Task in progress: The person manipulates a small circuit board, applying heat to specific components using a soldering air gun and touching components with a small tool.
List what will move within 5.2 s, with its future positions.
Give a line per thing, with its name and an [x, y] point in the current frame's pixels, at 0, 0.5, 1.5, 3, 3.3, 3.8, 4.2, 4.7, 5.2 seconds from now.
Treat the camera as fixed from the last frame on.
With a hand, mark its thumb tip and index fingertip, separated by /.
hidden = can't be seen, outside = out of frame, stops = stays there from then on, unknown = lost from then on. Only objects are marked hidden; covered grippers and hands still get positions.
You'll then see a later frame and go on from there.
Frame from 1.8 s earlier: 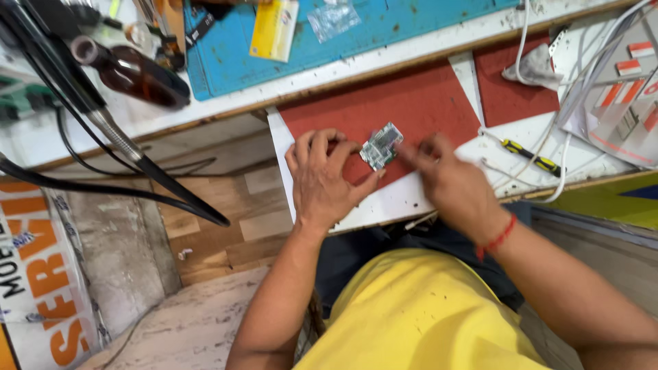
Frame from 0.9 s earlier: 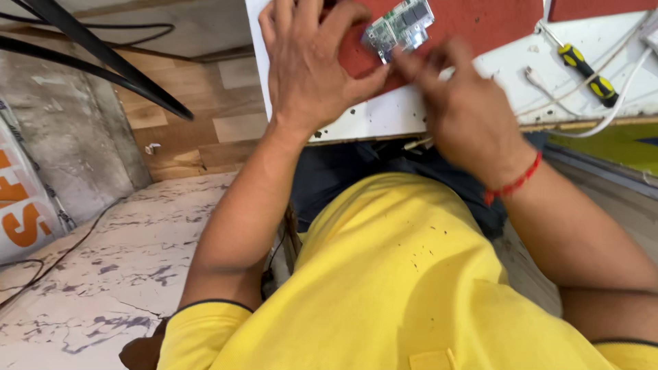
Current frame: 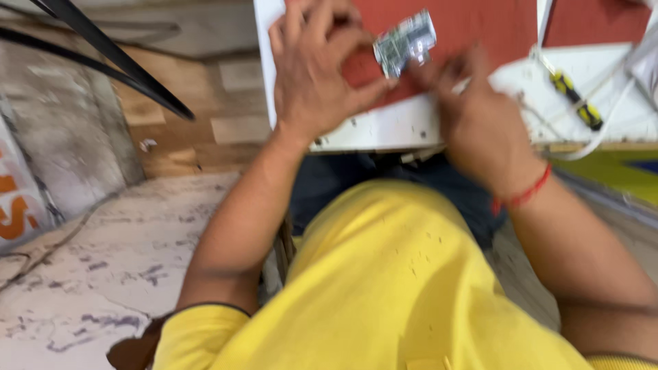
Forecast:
small green circuit board: [404, 43] [406, 60] [405, 34] [404, 33] [400, 43] [403, 36] [402, 45] [405, 34] [397, 35]
purple toothbrush: [418, 58] [406, 79] [405, 57] [432, 18] [443, 21] outside [450, 19] [427, 21] [414, 11]
left hand: [388, 83]/[366, 51] [387, 98]/[368, 68] [390, 72]/[369, 37] [397, 77]/[373, 24] [398, 77]/[376, 35] [397, 76]/[379, 38] [401, 70]/[383, 30] [401, 66]/[383, 28] [401, 60]/[381, 25]
right hand: [453, 90]/[422, 56] [442, 105]/[415, 71] [446, 92]/[417, 50] [470, 67]/[436, 26] [486, 32]/[434, 11] [484, 13]/[429, 4] [467, 40]/[419, 30] [474, 66]/[426, 32] [440, 72]/[428, 13]

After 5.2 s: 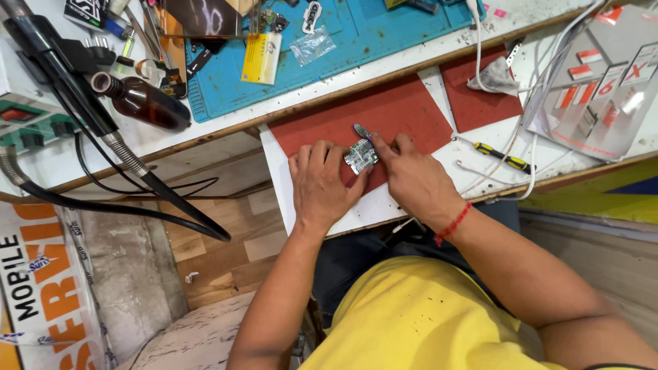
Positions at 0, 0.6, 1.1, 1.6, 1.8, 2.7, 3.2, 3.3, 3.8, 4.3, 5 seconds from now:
purple toothbrush: [369, 138] [374, 152] [376, 159] [378, 156] [368, 165] [385, 136] [370, 169] [387, 148] [373, 146] [375, 156] [378, 164]
right hand: [400, 171]/[379, 137] [405, 178]/[386, 142] [412, 173]/[385, 145] [413, 176]/[386, 146] [410, 191]/[374, 159] [415, 175]/[384, 149] [417, 169]/[379, 157] [424, 158]/[386, 150] [412, 134]/[373, 145] [414, 174]/[379, 151] [423, 171]/[387, 151]

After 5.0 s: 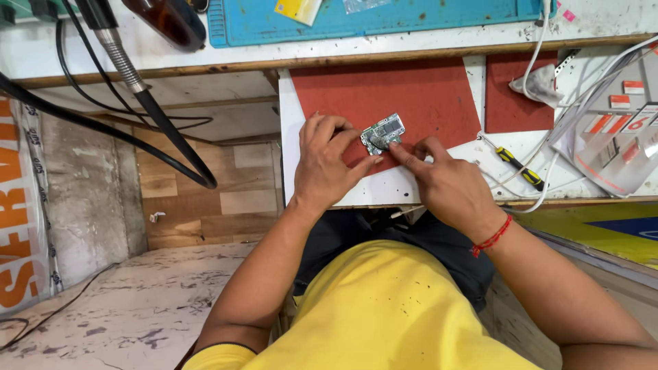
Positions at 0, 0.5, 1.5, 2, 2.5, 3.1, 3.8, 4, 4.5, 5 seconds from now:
small green circuit board: [382, 134] [380, 132] [382, 130] [385, 131] [379, 122] [380, 131] [380, 131] [373, 133] [373, 129] [370, 127]
purple toothbrush: [388, 145] [383, 129] [386, 142] [397, 160] [378, 132] [367, 151] [377, 176] [354, 166] [361, 151] [354, 153]
left hand: [378, 160]/[358, 133] [373, 162]/[360, 134] [374, 158]/[359, 130] [380, 157]/[363, 126] [369, 153]/[356, 116] [373, 175]/[371, 162] [354, 203]/[362, 178] [338, 194]/[342, 177] [342, 170]/[346, 162] [339, 172]/[345, 164]
right hand: [432, 162]/[401, 133] [415, 170]/[392, 132] [421, 163]/[392, 133] [426, 191]/[399, 148] [408, 167]/[386, 130] [371, 190]/[374, 147] [399, 175]/[385, 162] [395, 146]/[371, 131] [392, 140]/[377, 110] [388, 135]/[378, 105]

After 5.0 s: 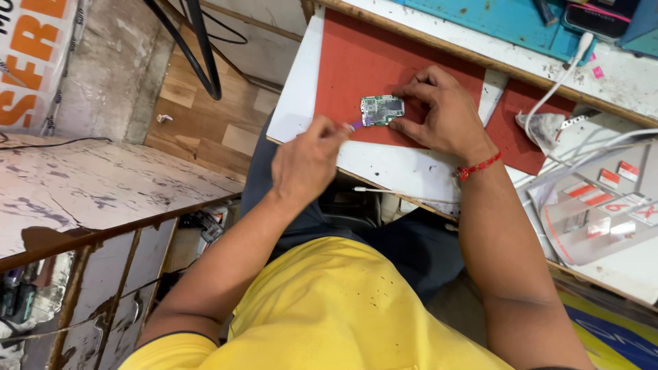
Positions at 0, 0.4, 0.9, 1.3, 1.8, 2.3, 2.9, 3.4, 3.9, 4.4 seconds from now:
purple toothbrush: [358, 125] [360, 127] [348, 103] [351, 115] [355, 126] [375, 115] [382, 104] [376, 134] [358, 125] [359, 127]
left hand: [337, 137]/[346, 132] [330, 134]/[345, 126] [330, 122]/[340, 117] [332, 125]/[343, 119] [333, 148]/[345, 127] [355, 153]/[356, 131] [363, 143]/[362, 127] [352, 166]/[361, 142] [338, 158]/[350, 132] [330, 153]/[344, 126]

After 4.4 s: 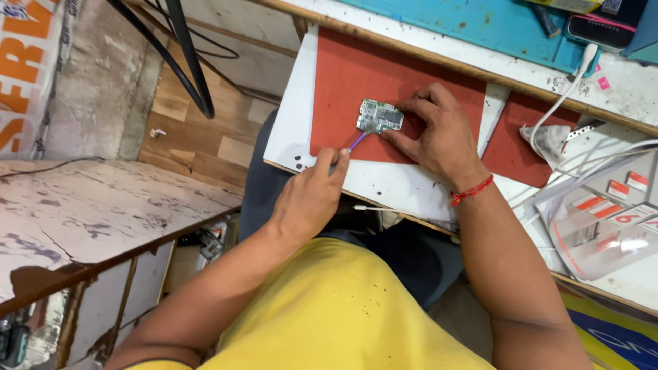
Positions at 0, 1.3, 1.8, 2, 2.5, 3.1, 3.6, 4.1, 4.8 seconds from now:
purple toothbrush: [357, 142] [370, 133] [444, 134] [429, 140] [384, 120] [392, 127] [408, 114] [398, 128] [404, 114]
left hand: [328, 169]/[341, 142] [361, 166]/[364, 151] [375, 147]/[371, 107] [379, 147]/[371, 113] [372, 136]/[363, 100] [368, 140]/[359, 106] [365, 140]/[358, 108] stops
right hand: [387, 133]/[396, 102] [379, 158]/[386, 128] [439, 149]/[439, 128] [438, 156]/[433, 136] [392, 167]/[389, 121] [400, 167]/[388, 127] [419, 166]/[406, 125] [417, 167]/[403, 129] [431, 156]/[411, 115]

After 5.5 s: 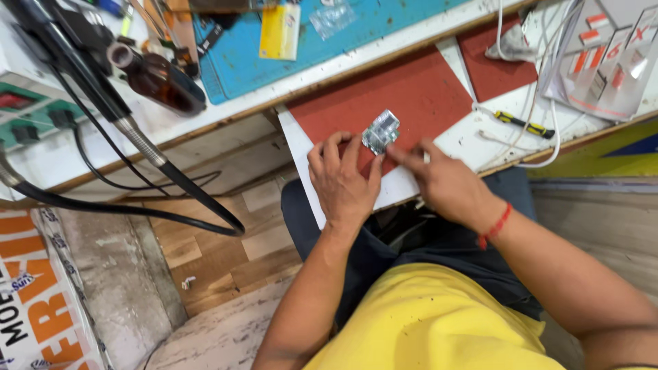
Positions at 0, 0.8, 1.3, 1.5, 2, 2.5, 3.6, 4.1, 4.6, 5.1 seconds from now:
purple toothbrush: [386, 149] [380, 145] [393, 143] [384, 143] [395, 133] [377, 132] [402, 120] [389, 116] [378, 126] [372, 148]
right hand: [424, 158]/[397, 132] [420, 155]/[388, 130] [432, 164]/[398, 133] [424, 157]/[392, 129] [430, 158]/[399, 127] [420, 149]/[385, 126] [433, 147]/[404, 116] [423, 152]/[393, 124] [417, 145]/[384, 121] [414, 155]/[380, 131]

